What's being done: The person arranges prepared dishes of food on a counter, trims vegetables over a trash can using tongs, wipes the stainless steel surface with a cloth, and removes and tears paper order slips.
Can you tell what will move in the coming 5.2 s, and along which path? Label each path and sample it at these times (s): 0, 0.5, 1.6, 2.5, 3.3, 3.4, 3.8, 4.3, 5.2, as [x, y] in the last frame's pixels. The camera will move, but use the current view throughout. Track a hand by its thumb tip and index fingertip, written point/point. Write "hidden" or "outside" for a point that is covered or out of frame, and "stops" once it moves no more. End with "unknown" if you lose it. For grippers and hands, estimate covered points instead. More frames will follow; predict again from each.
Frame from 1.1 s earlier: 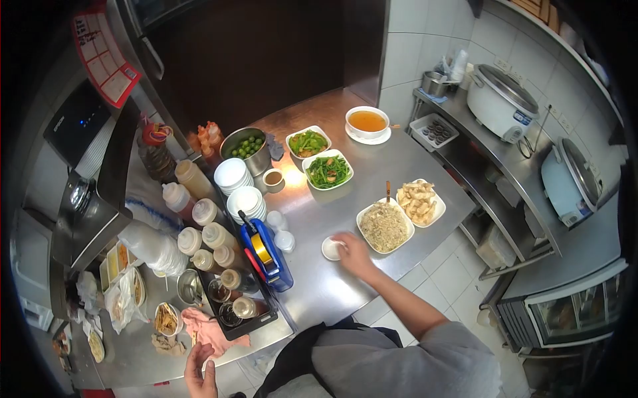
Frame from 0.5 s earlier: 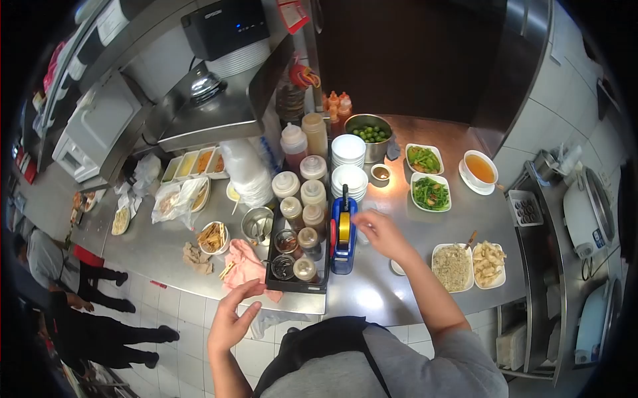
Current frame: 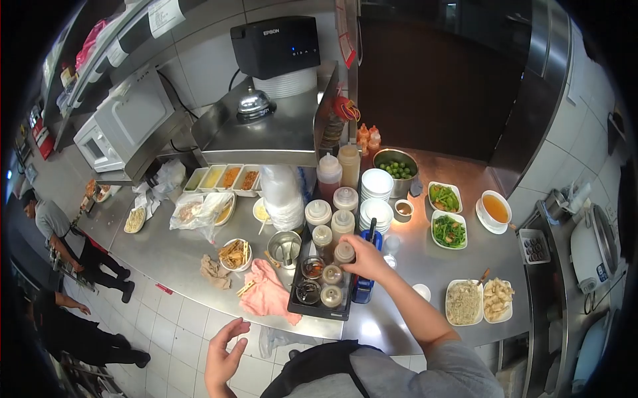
squeeze bottle of brown sauce: [344, 257] [429, 244] [429, 327] [406, 262] [332, 274] [332, 274] hidden hidden hidden
white paper order slip: [116, 53] [116, 53] [116, 53] [116, 53] [116, 53] [116, 53] [116, 53] [120, 172] [136, 195]
left hand: [247, 342]/[242, 321] [254, 323]/[255, 303] [262, 321]/[263, 299] [268, 346]/[266, 326] [139, 335]/[136, 320] [130, 319]/[128, 303] [117, 259]/[117, 240] [96, 199]/[103, 177] [147, 201]/[141, 194]
right hand: [343, 265]/[342, 240] [418, 256]/[445, 217] [420, 333]/[435, 322] [397, 273]/[408, 249] [342, 245]/[354, 234] [300, 240]/[314, 219] [91, 112]/[99, 89] [101, 193]/[100, 185] [106, 166]/[112, 152]

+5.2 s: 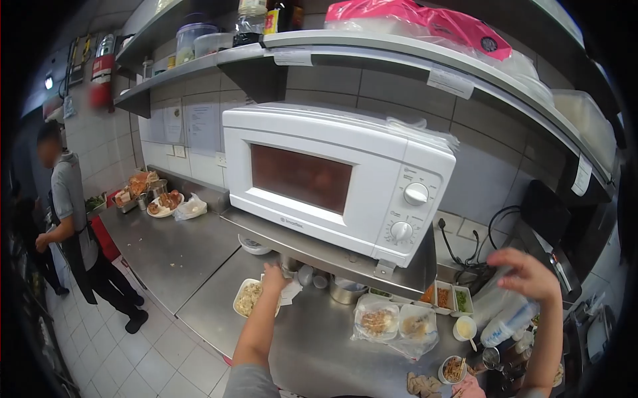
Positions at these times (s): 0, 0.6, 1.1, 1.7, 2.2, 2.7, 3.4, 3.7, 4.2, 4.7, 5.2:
white paper order slip: [325, 287] [279, 281] [279, 281] [279, 281] [279, 281] [279, 281] [279, 281] [279, 281] [279, 281] [279, 281] hidden
white paper order slip: [293, 58] [293, 58] [293, 58] [311, 68] [427, 195] [475, 245] [438, 88] [493, 103] [522, 122] stops
white paper order slip: [451, 84] [451, 84] [451, 84] [451, 84] [451, 84] [451, 84] [451, 84] [499, 122] [563, 193] [535, 230] [533, 271]
left hand: [290, 281]/[276, 265] [279, 53]/[265, 65] [307, 80]/[310, 80] [300, 63]/[304, 61] [383, 185]/[387, 181] [475, 195]/[436, 227] [437, 119]/[435, 90] [495, 127]/[489, 101] [526, 133]/[518, 111] [531, 240]/[526, 232] [527, 263]/[527, 262]
right hand: [499, 284]/[493, 261] [358, 120]/[350, 116] [365, 89]/[363, 81] [382, 117]/[381, 98] [459, 188]/[447, 190] [508, 252]/[507, 262] [468, 101]/[463, 93] [511, 146]/[502, 135] [570, 211]/[568, 197] [557, 250]/[555, 221] [552, 270]/[555, 273]

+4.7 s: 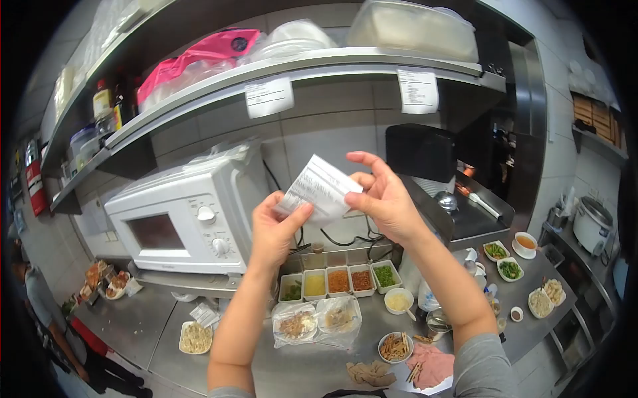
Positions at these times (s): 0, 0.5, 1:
white paper order slip: [319, 191] [342, 235] [349, 241]
left hand: [307, 206]/[303, 200] [316, 232]/[312, 231] [314, 234]/[311, 228]
right hand: [347, 200]/[340, 168] [372, 223]/[380, 224] [375, 230]/[390, 223]

